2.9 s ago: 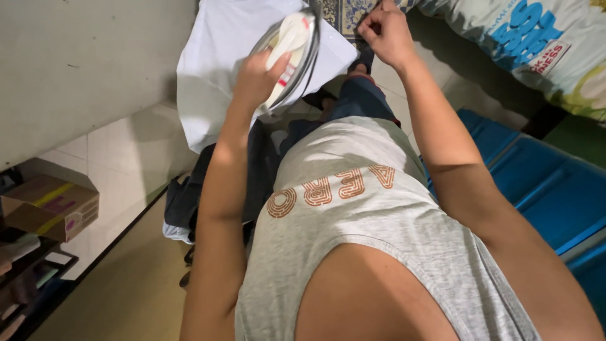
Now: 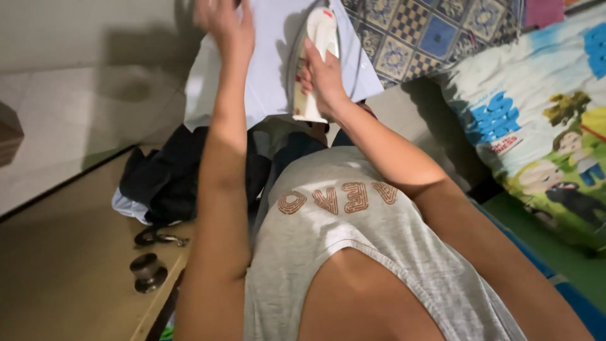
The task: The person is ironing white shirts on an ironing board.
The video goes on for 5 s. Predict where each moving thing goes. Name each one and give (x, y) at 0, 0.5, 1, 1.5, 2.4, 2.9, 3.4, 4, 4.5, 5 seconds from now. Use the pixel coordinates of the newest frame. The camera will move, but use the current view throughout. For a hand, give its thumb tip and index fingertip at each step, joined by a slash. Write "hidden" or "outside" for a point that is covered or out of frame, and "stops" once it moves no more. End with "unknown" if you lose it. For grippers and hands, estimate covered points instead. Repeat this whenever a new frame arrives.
cream and silver clothes iron: (312, 64) (266, 56) (265, 91) (255, 97) (231, 63) (297, 76) (405, 28) (338, 60) stops
white shirt: (275, 57) (275, 57) (275, 57) (275, 57) (275, 57) (275, 57) (252, 61) (247, 48) (253, 55) (247, 55)
right hand: (307, 41)/(307, 60) (272, 34)/(286, 16) (278, 81)/(274, 47) (265, 90)/(254, 57) (245, 56)/(234, 22) (311, 51)/(308, 9) (424, 9)/outside outside outside outside

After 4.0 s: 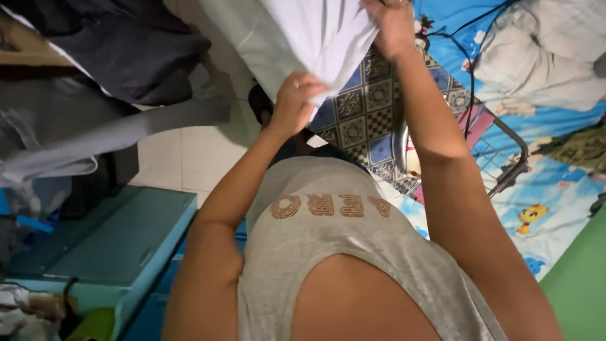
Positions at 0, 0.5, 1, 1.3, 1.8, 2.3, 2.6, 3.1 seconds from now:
cream and silver clothes iron: (409, 137) (409, 137) (409, 137) (409, 137) (412, 137) (345, 25) (340, 10) (333, 22)
white shirt: (308, 38) (289, 44) (281, 38) (299, 23) (297, 37) (288, 52) stops
left hand: (309, 99)/(325, 88) (212, 17)/(194, 12) outside (290, 69)/(272, 32) (327, 95)/(330, 79) (273, 45)/(276, 41) (267, 58)/(277, 54) (250, 21)/(230, 20)
right hand: (372, 28)/(367, 3) (430, 43)/(427, 41) (417, 66)/(413, 59) (410, 78)/(416, 55) (430, 121)/(432, 125) (375, 32)/(377, 14) (365, 13)/outside (360, 26)/(348, 9)

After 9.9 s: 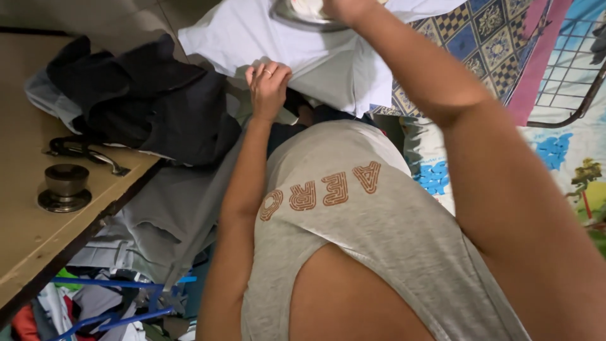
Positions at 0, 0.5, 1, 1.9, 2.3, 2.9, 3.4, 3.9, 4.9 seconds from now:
cream and silver clothes iron: hidden hidden (404, 15) (507, 115) (507, 115) (507, 115) (507, 115) (486, 110) (262, 58)
white shirt: (303, 52) (303, 48) (308, 52) (329, 58) (325, 57) (345, 51) (348, 49) (334, 50) (314, 60)
left hand: (289, 73)/(288, 74) (287, 71)/(285, 71) (228, 46)/(219, 44) (239, 121)/(237, 126) (372, 110)/(349, 96) (400, 103)/(395, 97) (279, 80)/(278, 87) (264, 80)/(270, 81) (281, 68)/(284, 77)

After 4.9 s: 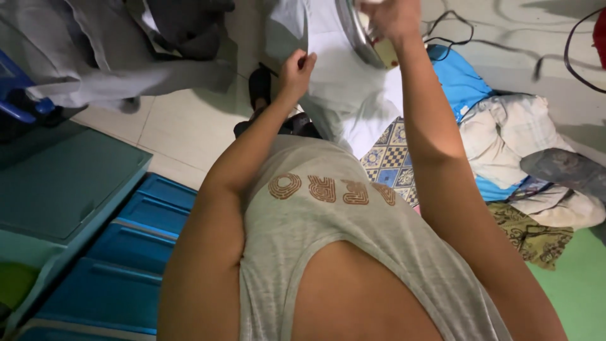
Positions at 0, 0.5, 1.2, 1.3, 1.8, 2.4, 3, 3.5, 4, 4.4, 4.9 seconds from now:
cream and silver clothes iron: (367, 30) (358, 29) (349, 32) (355, 36) (359, 35) (363, 39) (404, 62) (381, 26) (360, 26) (358, 30) (369, 47)
white shirt: (341, 76) (345, 78) (347, 81) (350, 85) (350, 84) (352, 89) (347, 83) (355, 75) (352, 79) (351, 84) (355, 93)
left hand: (316, 54)/(307, 62) (315, 56)/(309, 63) (312, 54)/(307, 61) (312, 53)/(307, 62) (313, 55)/(309, 62) (311, 58)/(308, 66) (310, 41)/(303, 50) (314, 45)/(310, 53) (309, 48)/(305, 55) stops
right hand: (358, 5)/(374, 12) (349, 5)/outside (336, 20)/(354, 26) (339, 37)/(357, 36) (333, 28)/(354, 23) (336, 42)/(361, 30) (386, 46)/(405, 46) (354, 17)/(367, 18) (334, 17)/(351, 21) (332, 27)/(352, 26) (337, 55)/(356, 41)

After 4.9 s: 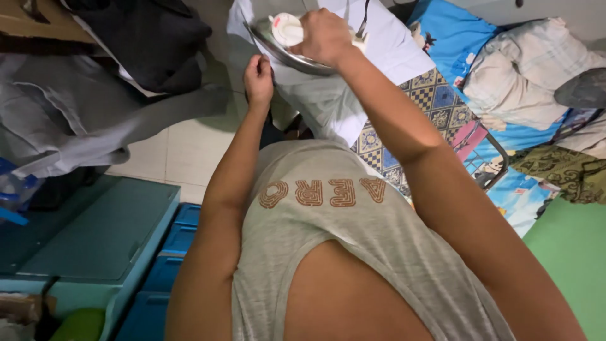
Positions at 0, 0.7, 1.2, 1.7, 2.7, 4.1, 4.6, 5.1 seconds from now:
cream and silver clothes iron: (303, 43) (341, 45) (368, 42) (341, 27) (305, 44) (425, 164) (441, 178) (441, 178)
white shirt: (327, 81) (325, 79) (320, 72) (320, 72) (322, 82) (318, 84) (310, 82) (299, 71)
left hand: (265, 53)/(267, 60) (267, 50)/(266, 56) (269, 46)/(266, 53) (267, 45)/(265, 52) (271, 58)/(272, 66) (231, 35)/(228, 41) (219, 39)/(216, 41) (328, 118)/(311, 99)
right hand: (290, 53)/(305, 32) (328, 61)/(337, 40) (356, 39)/(375, 19) (331, 9)/(343, 12) (289, 48)/(304, 30) (417, 163)/(428, 159) (389, 108)/(384, 78) (383, 74)/(376, 62)

